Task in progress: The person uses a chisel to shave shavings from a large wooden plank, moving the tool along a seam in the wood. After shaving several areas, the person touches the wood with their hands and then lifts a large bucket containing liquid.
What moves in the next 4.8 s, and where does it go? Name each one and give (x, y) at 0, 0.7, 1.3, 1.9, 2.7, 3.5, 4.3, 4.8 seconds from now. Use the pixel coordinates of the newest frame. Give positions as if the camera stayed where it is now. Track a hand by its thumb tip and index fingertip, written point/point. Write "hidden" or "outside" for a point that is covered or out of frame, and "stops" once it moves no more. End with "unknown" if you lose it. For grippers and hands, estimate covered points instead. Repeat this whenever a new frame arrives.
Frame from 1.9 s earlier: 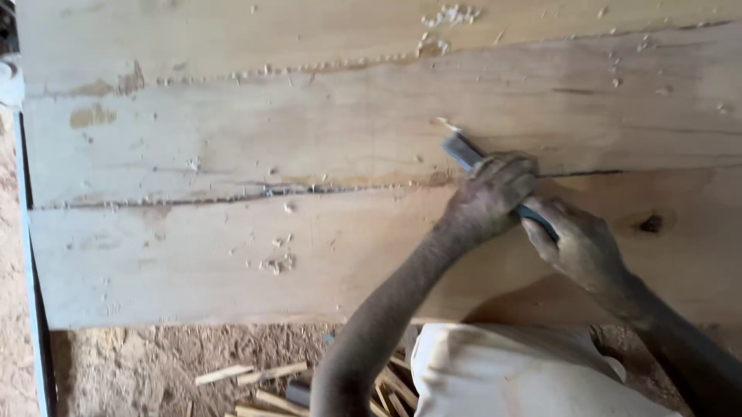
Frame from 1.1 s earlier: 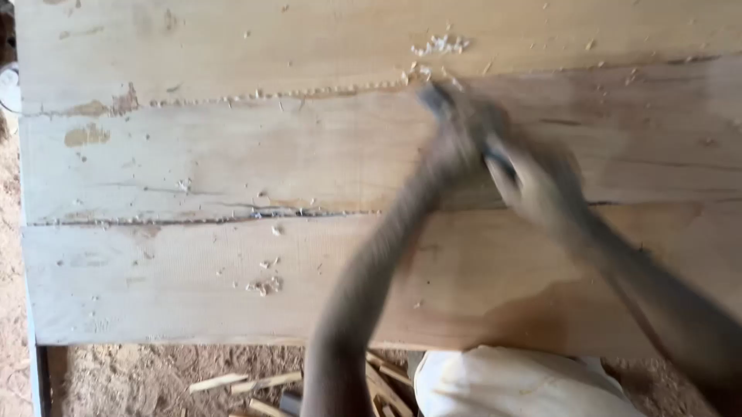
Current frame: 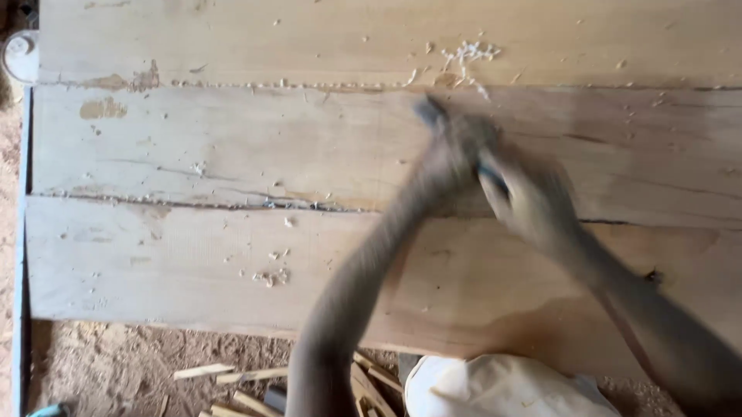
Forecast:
chisel with red and dark teal handle: (466, 151) (449, 153) (425, 122) (399, 96) (392, 112) (410, 131) (397, 118) (366, 101)
left hand: (488, 164)/(500, 141) (467, 154)/(477, 131) (454, 145)/(458, 122) (426, 116)/(427, 91) (433, 130)/(430, 106) (439, 141)/(440, 119) (419, 122)/(420, 101) (398, 121)/(403, 94)
right hand: (482, 178)/(481, 161) (469, 183)/(466, 165) (450, 154)/(449, 136) (420, 122)/(418, 102) (421, 143)/(416, 122) (429, 153)/(425, 134) (412, 143)/(408, 120) (397, 128)/(391, 103)

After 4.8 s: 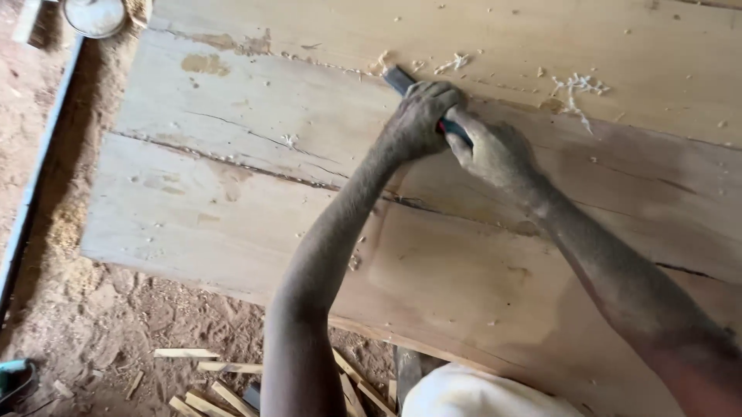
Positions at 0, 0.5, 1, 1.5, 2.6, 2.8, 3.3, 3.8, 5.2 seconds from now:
chisel with red and dark teal handle: (430, 109) (439, 143) (422, 109) (413, 104) (402, 88) (413, 111) (412, 91) (418, 128) (374, 95)
left hand: (453, 135)/(466, 110) (460, 149)/(469, 128) (446, 140)/(457, 107) (439, 124)/(451, 104) (430, 121)/(440, 87) (436, 134)/(445, 101) (433, 120)/(442, 85) (441, 145)/(452, 106) (399, 124)/(401, 79)
right hand: (455, 141)/(456, 117) (454, 158)/(455, 137) (445, 136)/(446, 116) (435, 131)/(433, 109) (427, 118)/(425, 97) (429, 136)/(430, 110) (430, 122)/(433, 105) (436, 144)/(434, 121) (394, 120)/(390, 99)

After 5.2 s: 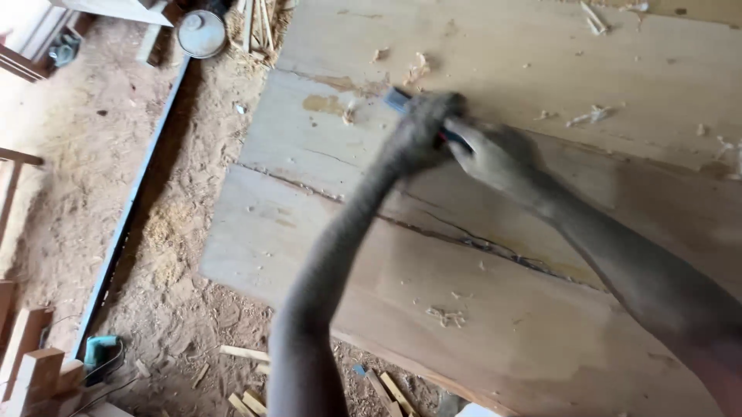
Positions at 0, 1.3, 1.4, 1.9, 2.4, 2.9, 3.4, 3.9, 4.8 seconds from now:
chisel with red and dark teal handle: (431, 122) (449, 123) (466, 146) (455, 131) (449, 143) (450, 133) (448, 133) (446, 144) (457, 136)
left hand: (453, 150)/(459, 107) (474, 151)/(482, 107) (482, 158)/(492, 110) (480, 161)/(485, 113) (472, 164)/(483, 121) (474, 152)/(483, 107) (473, 166)/(481, 116) (473, 170)/(479, 124) (471, 166)/(476, 114)
right hand: (450, 147)/(447, 127) (471, 154)/(469, 130) (477, 160)/(478, 135) (477, 161)/(480, 137) (472, 167)/(472, 145) (469, 158)/(471, 136) (470, 160)/(470, 138) (470, 170)/(470, 144) (478, 164)/(476, 138)

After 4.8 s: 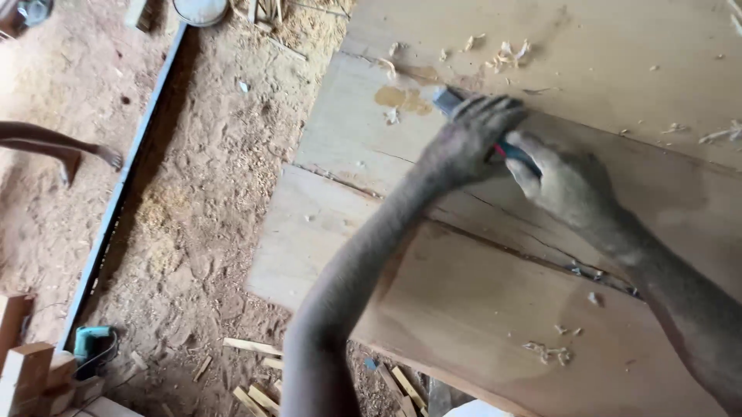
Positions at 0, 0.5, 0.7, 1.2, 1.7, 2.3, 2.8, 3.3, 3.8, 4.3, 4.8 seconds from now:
chisel with red and dark teal handle: (488, 134) (422, 83) (450, 119) (454, 123) (424, 92) (444, 115) (417, 85) (389, 72) (391, 101) (468, 145) (535, 158)
left hand: (499, 166)/(510, 112) (448, 114)/(451, 69) (475, 143)/(474, 90) (478, 152)/(477, 105) (453, 116)/(449, 75) (469, 143)/(467, 97) (447, 101)/(445, 61) (416, 89)/(410, 47) (410, 115)/(412, 79) (478, 166)/(488, 121) (541, 192)/(561, 140)
right hand: (511, 166)/(510, 137) (451, 111)/(450, 88) (471, 145)/(469, 121) (471, 146)/(467, 120) (450, 115)/(449, 94) (463, 127)/(460, 101) (438, 109)/(436, 85) (407, 90)/(404, 70) (412, 116)/(407, 95) (492, 172)/(487, 148) (552, 187)/(558, 157)

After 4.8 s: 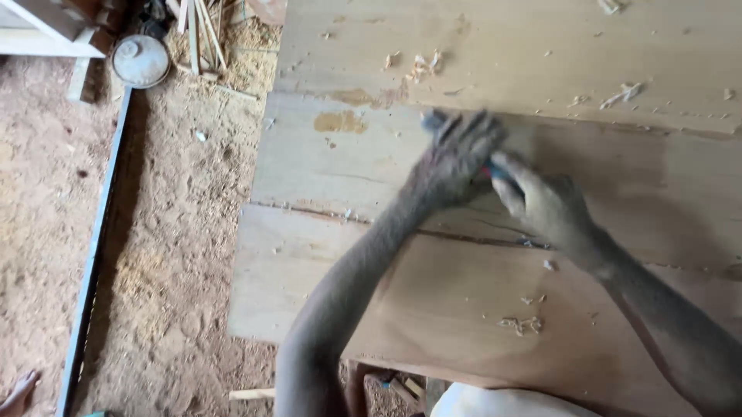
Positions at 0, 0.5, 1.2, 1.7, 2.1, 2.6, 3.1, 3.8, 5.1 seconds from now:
chisel with red and dark teal handle: (477, 156) (450, 121) (637, 199) (677, 208) outside (537, 189) (653, 131) (458, 130) (317, 223)
left hand: (490, 187)/(497, 136) (463, 141)/(480, 102) (418, 63)/(408, 69) (347, 120)/(339, 121) (221, 260)/(219, 259) (215, 306)/(218, 296) (178, 252)/(183, 241) (238, 308)/(235, 297) (216, 182)/(220, 176)
right hand: (496, 182)/(496, 153) (475, 147)/(469, 119) (627, 244)/(659, 215) (657, 248)/(691, 231) outside (556, 220)/(563, 201) (662, 174)/(666, 163) (469, 155)/(476, 166) (299, 249)/(322, 236)

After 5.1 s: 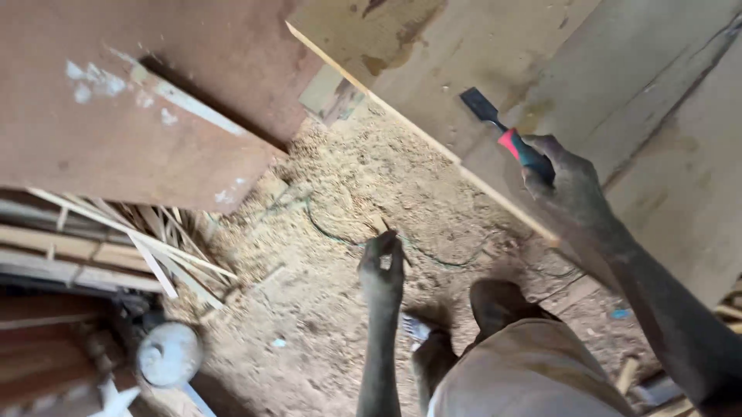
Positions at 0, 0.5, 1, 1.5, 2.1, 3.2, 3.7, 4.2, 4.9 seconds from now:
chisel with red and dark teal handle: (506, 136) (467, 78) (478, 68) (505, 98) (509, 104) (531, 73) (537, 59) (541, 58) (556, 43)
left hand: (396, 240)/(392, 233) (460, 127)/(486, 81) (469, 100)/(490, 82) (484, 124)/(516, 116) (493, 129)/(518, 120) (505, 102)/(552, 87) (507, 90)/(551, 76) (516, 90)/(553, 75) (542, 76)/(573, 59)
right hand: (524, 167)/(524, 135) (470, 110)/(475, 86) (468, 96)/(477, 81) (486, 104)/(503, 98) (485, 111)/(508, 105) (518, 76)/(527, 76) (511, 74)/(525, 68) (529, 64)/(538, 57) (537, 51)/(551, 44)

